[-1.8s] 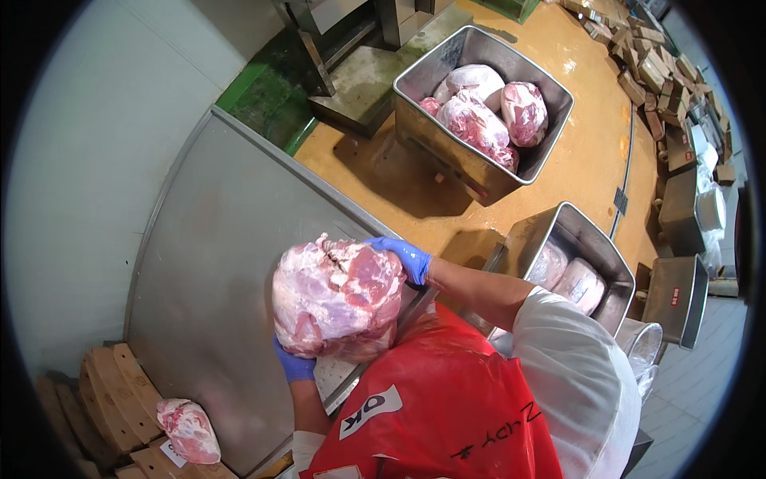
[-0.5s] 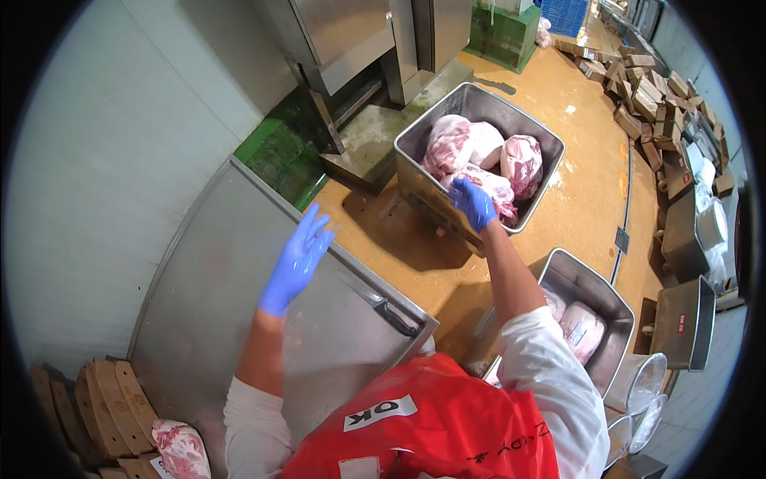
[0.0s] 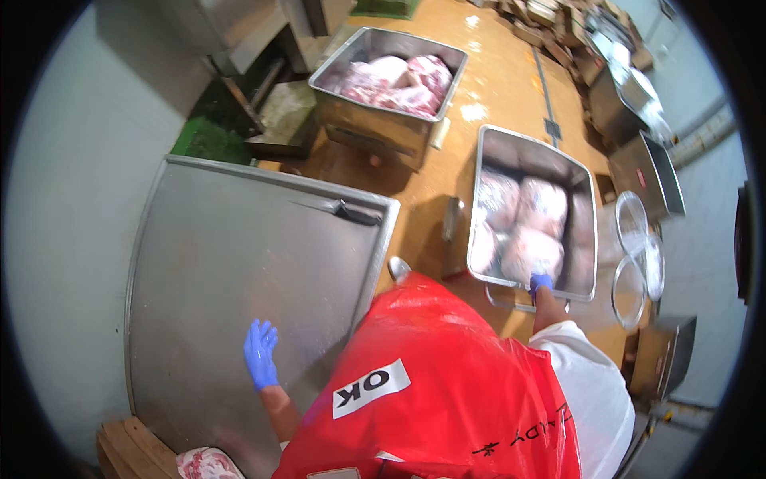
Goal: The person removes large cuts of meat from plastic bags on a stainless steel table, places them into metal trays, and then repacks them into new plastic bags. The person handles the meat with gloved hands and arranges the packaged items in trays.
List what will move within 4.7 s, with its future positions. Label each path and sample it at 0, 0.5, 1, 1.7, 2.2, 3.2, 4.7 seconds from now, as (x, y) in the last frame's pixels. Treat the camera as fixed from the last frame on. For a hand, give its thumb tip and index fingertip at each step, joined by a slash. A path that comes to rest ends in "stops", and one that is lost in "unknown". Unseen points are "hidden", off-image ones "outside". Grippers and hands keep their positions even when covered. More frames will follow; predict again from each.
steel meat cart with handle: (533, 216) (537, 239) (536, 227) (523, 222) stops
large pork cut with pale skin: (533, 256) (533, 256) (533, 256) (533, 256) (529, 259) (510, 267) (543, 260)
clear plastic wrap: (533, 256) (533, 256) (533, 256) (533, 256) (529, 259) (510, 267) (540, 257)
blue and white product label: (536, 268) (536, 268) (536, 268) (536, 268) (525, 278) (502, 287) hidden
left hand: (252, 328)/(256, 322) (294, 289)/(298, 277) (419, 245)/(416, 241) (498, 273)/(483, 269) (514, 239)/(503, 232) (489, 228)/(484, 235) (477, 259)/(483, 256)
right hand: (528, 282)/(532, 286) (531, 300)/(529, 303) (558, 299)/(555, 301) (547, 269)/(545, 272) (540, 292)/(532, 296) (529, 302)/(521, 302) (584, 235)/(572, 233)

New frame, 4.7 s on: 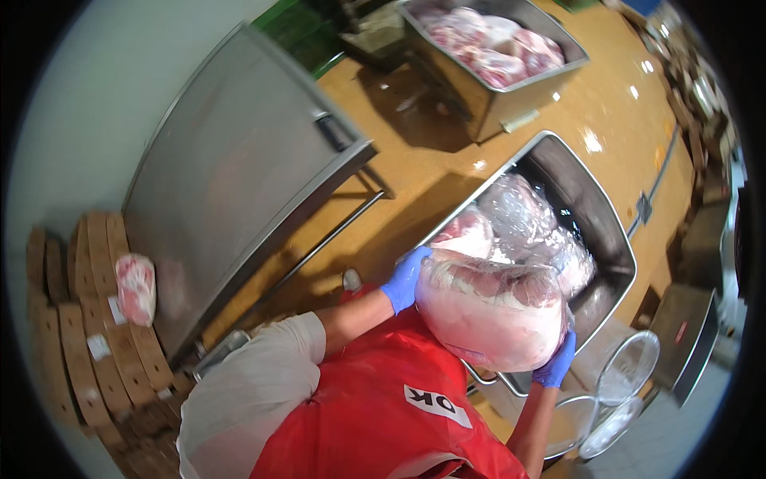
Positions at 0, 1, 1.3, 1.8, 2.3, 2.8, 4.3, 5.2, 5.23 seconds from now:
large pork cut with pale skin: (492, 311) (188, 237) (173, 231) (181, 228) (201, 220) (205, 200) (197, 189) stops
clear plastic wrap: (492, 305) (181, 241) (169, 235) (174, 232) (190, 217) (193, 202) (182, 215) (205, 213) (205, 213)
left hand: (428, 251)/(440, 254) (170, 249)/(168, 248) (183, 253)/(170, 252) (208, 251)/(182, 234) (212, 245)/(193, 219) (216, 227)/(193, 198) (177, 234)/(166, 232) (203, 236)/(208, 232) (202, 233)/(207, 229)
right hand: (570, 329)/(560, 316) (216, 226)/(209, 219) (199, 230)/(198, 228) (195, 238)/(191, 235) (176, 187)/(180, 184) (200, 197)/(200, 194) (200, 188)/(205, 188) (229, 187)/(212, 188) (231, 182)/(214, 182)

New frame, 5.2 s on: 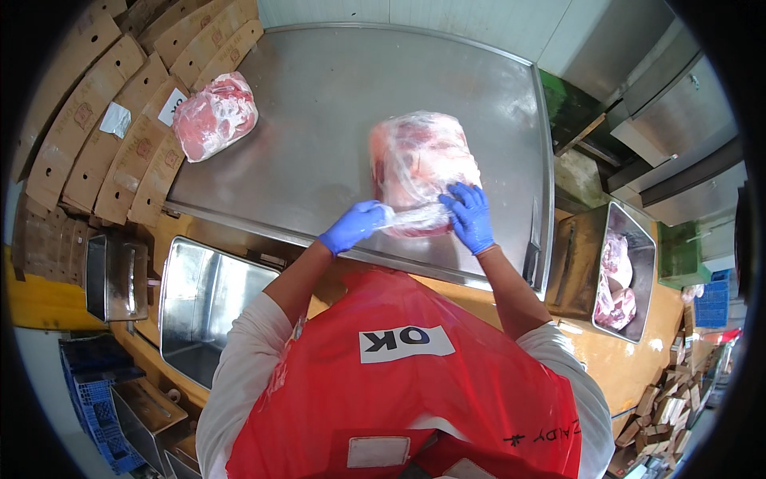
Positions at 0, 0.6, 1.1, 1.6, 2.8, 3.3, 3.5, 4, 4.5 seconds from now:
large pork cut with pale skin: (424, 171) (439, 181) (420, 184) (447, 187) (439, 182) (427, 208) stops
clear plastic wrap: (413, 207) (428, 169) (425, 158) (364, 186) (438, 188) (465, 200) (464, 209) (412, 205) (399, 219)
left hand: (385, 210)/(390, 211) (422, 115)/(421, 121) (409, 110)/(421, 107) (238, 173)/(233, 181) (422, 192)/(417, 178) (398, 192)/(393, 185) (406, 187)/(398, 181) (366, 148)/(365, 145) (305, 195)/(293, 184)
right hand: (454, 212)/(444, 194) (422, 228)/(439, 202) (478, 163)/(469, 172) (398, 240)/(409, 234) (451, 159)/(455, 161) (533, 169)/(531, 174) (537, 189)/(533, 193) (491, 218)/(488, 223) (502, 232)/(498, 239)

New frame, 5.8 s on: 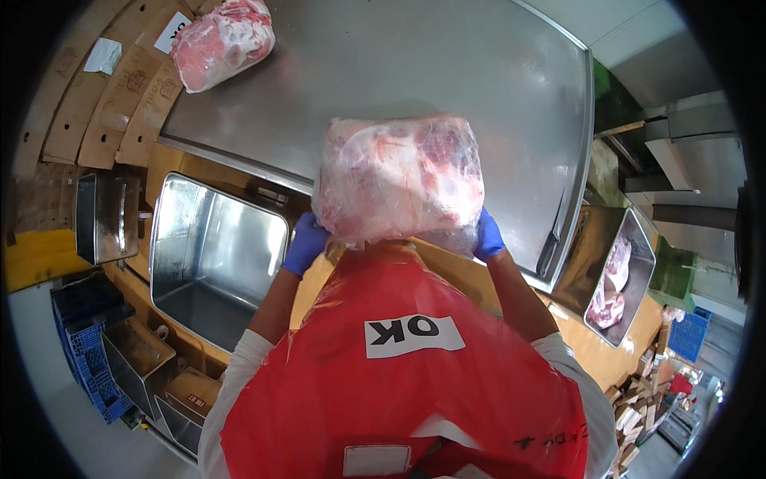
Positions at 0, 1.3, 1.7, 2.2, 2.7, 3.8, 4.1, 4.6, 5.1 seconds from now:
large pork cut with pale skin: (401, 177) (400, 176) (402, 174) (405, 174) (404, 165) (402, 95) stops
clear plastic wrap: (401, 204) (395, 217) (390, 220) (398, 238) (395, 225) (371, 179) (362, 168) (363, 168) (385, 169)
blue and white product label: hidden hidden hidden hidden hidden (404, 57) (399, 58) (394, 116) (384, 147)
left hand: (331, 226)/(328, 218) (340, 221)/(345, 217) (322, 226)/(328, 225) (342, 228)/(349, 225) (325, 197)/(332, 195) (295, 211)/(301, 210) (317, 214)/(319, 214) (328, 202)/(330, 176) (382, 154)/(387, 155)
right hand: (463, 214)/(455, 206) (461, 220)/(456, 216) (451, 218)/(441, 219) (457, 237)/(449, 242) (478, 197)/(467, 205) (458, 132)/(487, 127) (396, 65)/(411, 45) (403, 129)/(399, 122) (391, 177)/(388, 164)

